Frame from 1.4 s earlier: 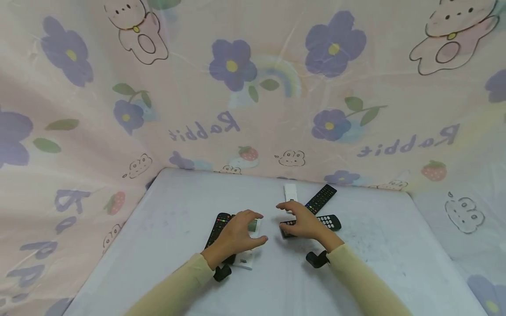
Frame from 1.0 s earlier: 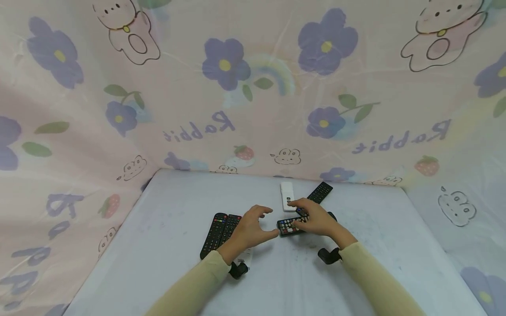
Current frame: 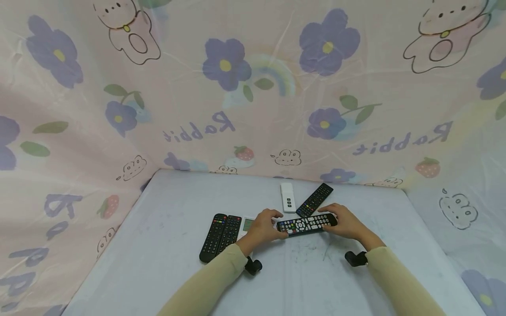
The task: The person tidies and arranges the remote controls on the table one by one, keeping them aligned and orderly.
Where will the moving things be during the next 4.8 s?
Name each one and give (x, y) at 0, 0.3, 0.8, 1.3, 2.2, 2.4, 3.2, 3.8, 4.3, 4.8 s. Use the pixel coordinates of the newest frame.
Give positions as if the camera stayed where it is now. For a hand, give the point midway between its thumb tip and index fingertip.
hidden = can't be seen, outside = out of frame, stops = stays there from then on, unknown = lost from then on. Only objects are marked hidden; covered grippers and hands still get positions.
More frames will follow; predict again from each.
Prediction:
black remote with white buttons: (307, 225) (307, 225) (307, 224) (307, 225) (299, 220) (297, 220) (277, 228) (265, 237) (264, 242) (264, 242)
left hand: (288, 228) (289, 228) (288, 230) (288, 232) (276, 214) (272, 208) (263, 205) (264, 210) (266, 214) (266, 214)
right hand: (324, 220) (326, 221) (326, 221) (327, 223) (321, 227) (316, 229) (288, 251) (269, 265) (266, 270) (264, 270)

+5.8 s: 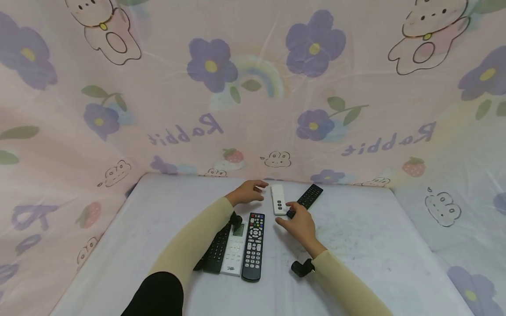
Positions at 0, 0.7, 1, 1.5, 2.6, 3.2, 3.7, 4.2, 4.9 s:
small white remote: (278, 199) (278, 199) (279, 199) (278, 199) (277, 198) (275, 202) (274, 207) (276, 211) (277, 218)
left hand: (268, 192) (274, 188) (276, 190) (277, 190) (276, 189) (272, 194) (269, 201) (263, 211) (268, 226)
right hand: (284, 213) (282, 211) (283, 211) (284, 211) (284, 211) (286, 215) (286, 217) (293, 215) (295, 214)

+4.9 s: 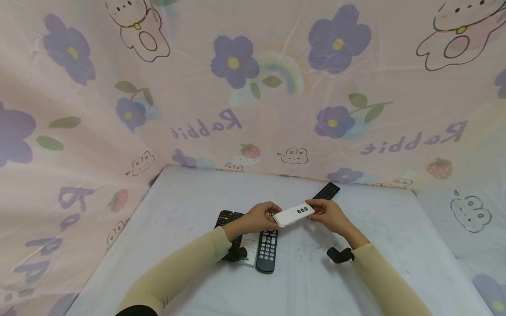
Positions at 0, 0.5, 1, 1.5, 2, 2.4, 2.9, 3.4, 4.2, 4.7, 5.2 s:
small white remote: (293, 214) (289, 224) (287, 231) (287, 235) (286, 237) (284, 237) (288, 241) stops
left hand: (284, 221) (284, 232) (286, 243) (286, 248) (286, 249) (286, 250) (303, 230) (314, 213) stops
right hand: (311, 211) (304, 212) (297, 217) (291, 221) (290, 222) (289, 222) (306, 204) (334, 193) (335, 191) stops

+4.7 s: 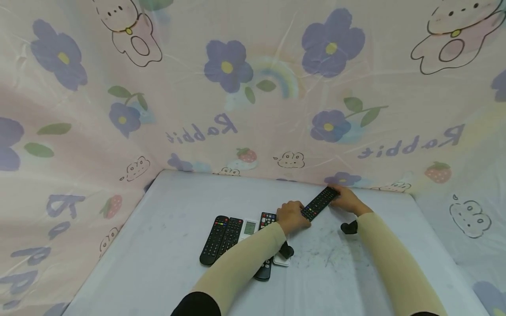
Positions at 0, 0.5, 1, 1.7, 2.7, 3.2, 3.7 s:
slim black remote with dark buttons: (319, 203) (322, 203) (324, 205) (320, 205) (306, 234) (298, 240) (297, 242)
left hand: (310, 218) (311, 217) (309, 213) (301, 202) (295, 211) (296, 217) (295, 219)
right hand: (333, 195) (336, 195) (339, 201) (342, 208) (316, 253) (303, 262) (300, 263)

